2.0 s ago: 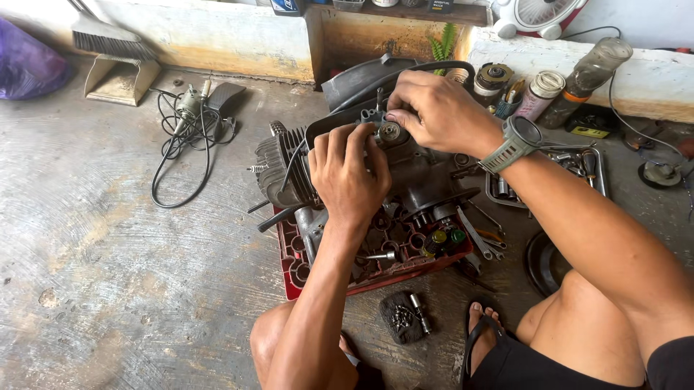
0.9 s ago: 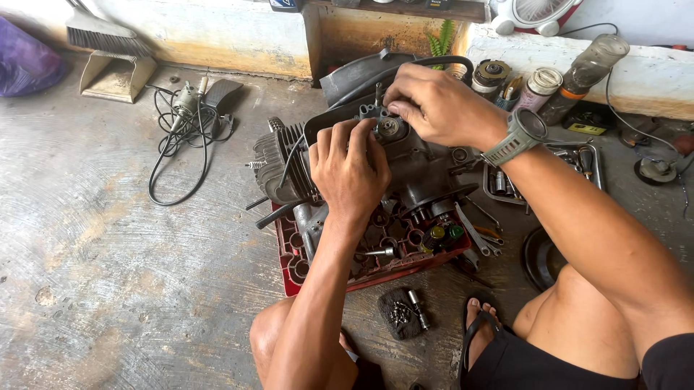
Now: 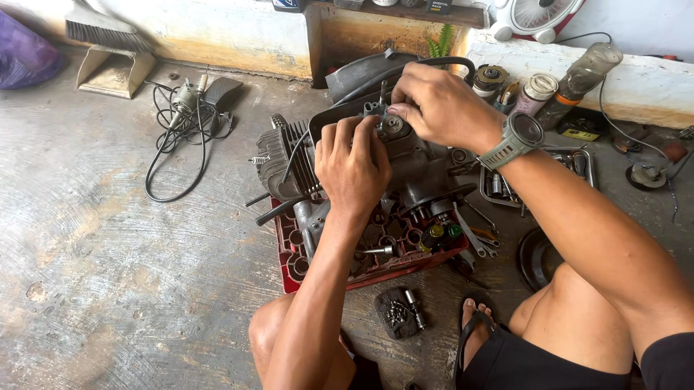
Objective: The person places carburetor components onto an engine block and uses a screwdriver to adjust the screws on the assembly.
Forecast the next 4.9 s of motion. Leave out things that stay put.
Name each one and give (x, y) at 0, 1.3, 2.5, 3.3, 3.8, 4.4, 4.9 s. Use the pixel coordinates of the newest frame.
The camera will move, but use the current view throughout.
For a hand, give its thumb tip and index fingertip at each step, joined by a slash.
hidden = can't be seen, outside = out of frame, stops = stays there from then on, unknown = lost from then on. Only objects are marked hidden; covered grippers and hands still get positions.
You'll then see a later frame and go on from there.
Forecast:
small brass carburetor jet: hidden hidden (402, 102) (477, 147) hidden hidden hidden
left hand: (371, 132)/(375, 119) (372, 132)/(376, 119) (372, 134)/(375, 121) (432, 161)/(444, 151) (434, 163)/(447, 154) (423, 160)/(435, 152) (419, 161)/(434, 151)
right hand: (390, 108)/(401, 106) (393, 110)/(398, 101) (411, 93)/(409, 90) (483, 142)/(480, 139) (471, 146)/(466, 143) (463, 148)/(463, 144) (461, 148)/(463, 144)

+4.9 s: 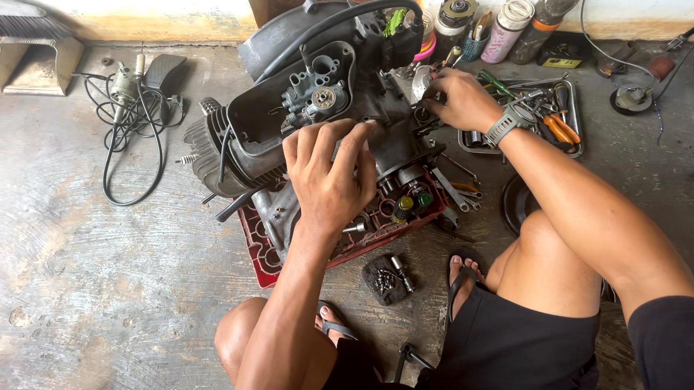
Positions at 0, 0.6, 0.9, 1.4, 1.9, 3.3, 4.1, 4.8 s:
yellow and black screwdriver: (403, 207) (403, 207) (403, 207) (403, 207) (403, 207) (401, 214) (407, 172) (327, 26)
left hand: (356, 140)/(370, 127) (351, 141)/(365, 126) (348, 142)/(364, 124) (295, 124)/(298, 105) (271, 121)/(270, 102) (394, 201)/(393, 188) (391, 206)/(386, 189) (336, 131)/(337, 135)
right hand: (423, 104)/(425, 99) (426, 111)/(425, 88) (435, 106)/(424, 94) (443, 76)/(431, 63) (386, 72)/(371, 56) (406, 219)/(407, 202) (416, 167)/(398, 140) (311, 115)/(310, 67)

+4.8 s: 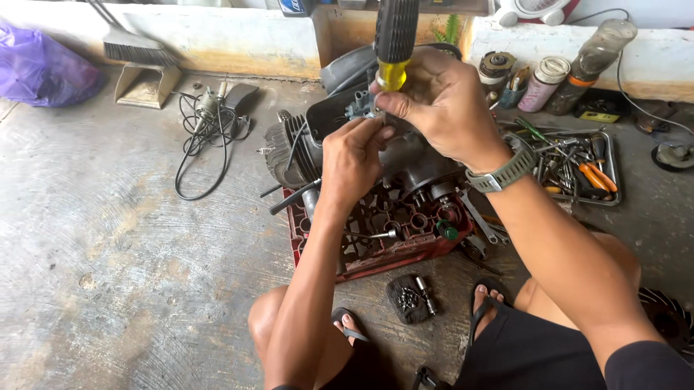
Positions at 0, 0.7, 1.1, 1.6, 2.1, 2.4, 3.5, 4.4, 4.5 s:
yellow and black screwdriver: (395, 49) (364, 34) (362, 34) (373, 9) (360, 34) (352, 34) (367, 42) (366, 37) (373, 39)
left hand: (387, 126)/(387, 131) (373, 110)/(369, 108) (374, 110)/(366, 110) (393, 16)/(406, 4) (382, 45)/(381, 29) (379, 45)/(365, 27) (365, 74)/(368, 39) (366, 73)/(366, 37) (369, 74)/(369, 46)
right hand: (376, 104)/(381, 73) (353, 87)/(356, 74) (355, 85)/(356, 76) (370, 78)/(373, 23) (370, 73)/(364, 68) (361, 75)/(363, 74) (362, 95)/(369, 100) (365, 111)/(367, 105) (366, 111)/(371, 107)

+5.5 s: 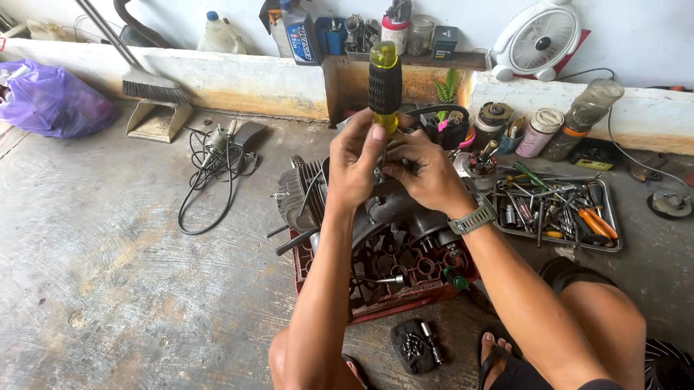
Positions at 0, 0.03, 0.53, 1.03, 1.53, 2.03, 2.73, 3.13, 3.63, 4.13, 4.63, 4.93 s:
yellow and black screwdriver: (385, 97) (387, 96) (388, 93) (382, 92) (389, 96) (376, 95) (386, 100) (375, 94) (381, 95) (370, 95) (371, 94) (399, 101)
left hand: (382, 129)/(386, 106) (390, 128)/(391, 104) (396, 128)/(392, 106) (389, 121)/(395, 97) (393, 131)/(387, 108) (392, 131)/(381, 113) (374, 133)/(390, 119) (381, 130)/(386, 108) (380, 130)/(390, 113) (384, 130)/(389, 119) (382, 132)/(368, 119) (382, 131)/(382, 120)

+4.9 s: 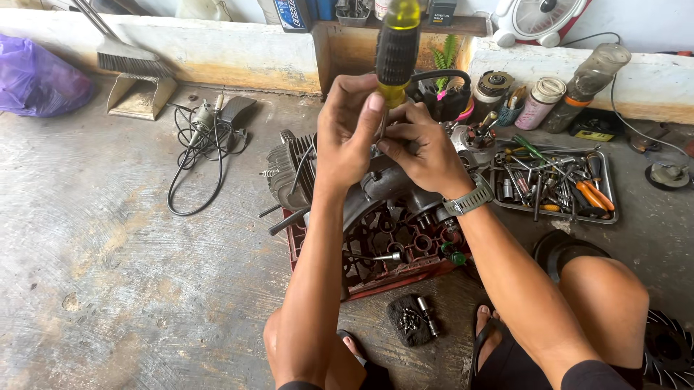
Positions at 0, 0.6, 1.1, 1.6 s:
yellow and black screwdriver: (396, 63) (376, 62) (383, 57) (374, 58)
left hand: (377, 98)/(377, 85) (370, 101)/(382, 82) (385, 106)/(392, 88) (382, 111)/(387, 109)

